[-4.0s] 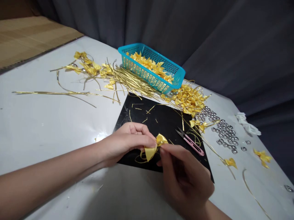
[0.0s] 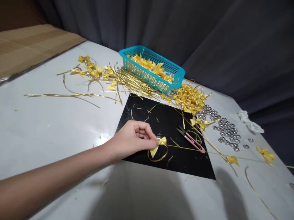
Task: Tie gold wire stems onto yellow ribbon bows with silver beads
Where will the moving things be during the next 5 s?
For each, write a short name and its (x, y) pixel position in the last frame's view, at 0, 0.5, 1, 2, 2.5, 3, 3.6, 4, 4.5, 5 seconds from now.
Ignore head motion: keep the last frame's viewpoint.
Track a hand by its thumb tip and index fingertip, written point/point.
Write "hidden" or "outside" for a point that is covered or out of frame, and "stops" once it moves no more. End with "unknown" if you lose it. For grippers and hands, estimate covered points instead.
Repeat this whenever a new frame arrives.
yellow ribbon bow: (158, 144) (158, 144) (162, 141) (161, 142) (161, 138) (161, 137) (159, 138) (159, 139) (159, 137) (159, 135)
gold wire stem: (168, 147) (168, 147) (173, 153) (169, 148) (168, 144) (168, 140) (165, 140) (166, 132) stops
left hand: (159, 147)/(155, 144) (159, 147)/(155, 144) (165, 143)/(162, 137) (164, 145)/(160, 140) (161, 139)/(160, 136) (160, 138)/(159, 132) (160, 142)/(156, 133) (158, 147)/(157, 137) (158, 142)/(154, 134) (159, 141)/(154, 133)

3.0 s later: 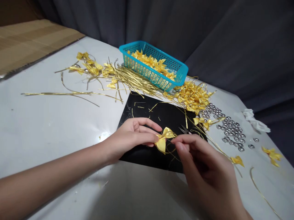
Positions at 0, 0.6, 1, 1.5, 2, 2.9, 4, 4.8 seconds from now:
gold wire stem: (171, 141) (168, 141) (169, 133) (169, 134) (169, 132) stops
left hand: (163, 139)/(162, 132) (163, 143)/(158, 133) (160, 148)/(159, 137) (160, 143)/(156, 134) (161, 141)/(156, 133) (164, 141)/(154, 134) (166, 146)/(155, 135) (163, 145)/(154, 136)
right hand: (176, 144)/(170, 148) (173, 144)/(168, 149) (171, 144)/(166, 149) (173, 146)/(169, 150) (173, 146)/(168, 150) (175, 140)/(170, 145) (170, 139)/(167, 146) (171, 139)/(167, 146)

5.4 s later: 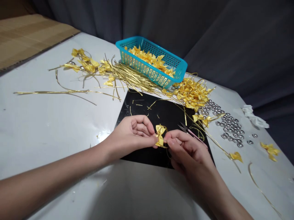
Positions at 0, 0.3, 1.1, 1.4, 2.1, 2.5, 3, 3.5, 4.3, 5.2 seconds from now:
gold wire stem: (165, 137) (165, 138) (166, 129) (165, 129) (165, 141) (163, 144) (167, 149) (163, 145) stops
left hand: (161, 140)/(153, 134) (162, 141)/(155, 137) (157, 145)/(155, 139) (161, 146)/(157, 139) (161, 140)/(158, 138) (162, 139)/(160, 134) (163, 135)/(163, 139) (158, 142)/(159, 135) (153, 143)/(152, 131) (155, 143)/(153, 133)
right hand: (165, 135)/(164, 143) (165, 134)/(165, 142) (165, 136)/(162, 144) (166, 135)/(165, 143) (166, 135)/(164, 143) (166, 136)/(164, 142) (171, 136)/(167, 142) (167, 140)/(162, 143) stops

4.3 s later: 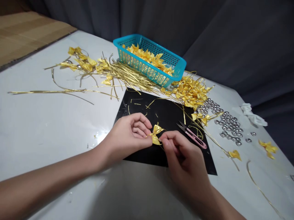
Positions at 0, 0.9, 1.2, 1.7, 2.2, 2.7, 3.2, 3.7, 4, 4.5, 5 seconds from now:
gold wire stem: (161, 142) (161, 142) (160, 142) (161, 140) (160, 140) (163, 128) (160, 142) (163, 139) (162, 139) (162, 140) (159, 143)
left hand: (151, 142)/(150, 130) (153, 142)/(151, 132) (153, 143)/(149, 133) (152, 143)/(150, 131) (158, 140)/(153, 134) (158, 139)/(153, 131) (162, 141)/(154, 132) (159, 138)/(155, 132) (159, 140)/(155, 132) (159, 142)/(155, 133) (160, 137)/(154, 132)
right hand: (164, 140)/(159, 145) (164, 139)/(159, 145) (164, 139)/(160, 146) (163, 136)/(160, 144) (162, 134)/(159, 140) (161, 133)/(161, 139) (161, 133)/(159, 140) (163, 133)/(161, 140) (164, 134)/(161, 141) (163, 134)/(161, 141) (161, 132)/(160, 137)

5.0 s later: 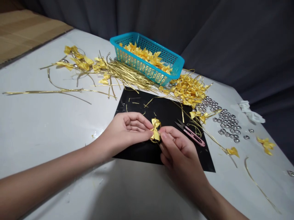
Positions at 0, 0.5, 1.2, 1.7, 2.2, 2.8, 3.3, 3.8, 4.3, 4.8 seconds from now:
gold wire stem: (157, 142) (155, 142) hidden hidden hidden (159, 122) (161, 123) (152, 123) stops
left hand: (157, 135)/(152, 130) (155, 134)/(153, 133) (155, 132)/(154, 133) (155, 133)/(155, 132) (152, 132)/(154, 135) (148, 132)/(151, 136) (148, 131)/(151, 135) (147, 131)/(152, 136) (151, 132)/(153, 136) (150, 133)/(154, 136)

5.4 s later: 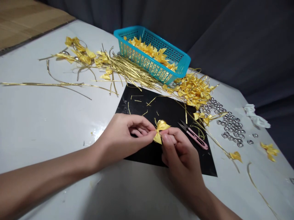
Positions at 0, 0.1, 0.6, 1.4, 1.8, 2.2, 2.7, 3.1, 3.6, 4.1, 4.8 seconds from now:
yellow ribbon bow: (159, 130) (160, 130) (160, 130) (157, 131) (154, 132) (154, 137) (155, 134) (157, 136) (161, 136) stops
gold wire stem: (156, 122) (156, 122) (156, 122) (154, 123) (161, 136) (157, 127) (158, 124) (164, 145) (157, 150) (156, 126) (154, 126)
left hand: (155, 132)/(156, 136) (155, 132)/(156, 136) (155, 133)/(156, 135) (152, 133)/(153, 137) (147, 133)/(146, 137) (150, 135)/(147, 139) (152, 135)/(149, 139) (152, 133)/(148, 136) (155, 139)/(152, 142) (153, 137)/(155, 139) (153, 139)/(156, 139)
right hand: (164, 133)/(160, 140) (164, 133)/(159, 140) (163, 132)/(160, 140) (163, 134)/(157, 137) (166, 131)/(162, 136) (168, 131)/(167, 124) (166, 129)/(162, 126) (180, 130)/(172, 129) (158, 137)/(155, 144) (158, 136)/(154, 146) (157, 137)/(154, 148)

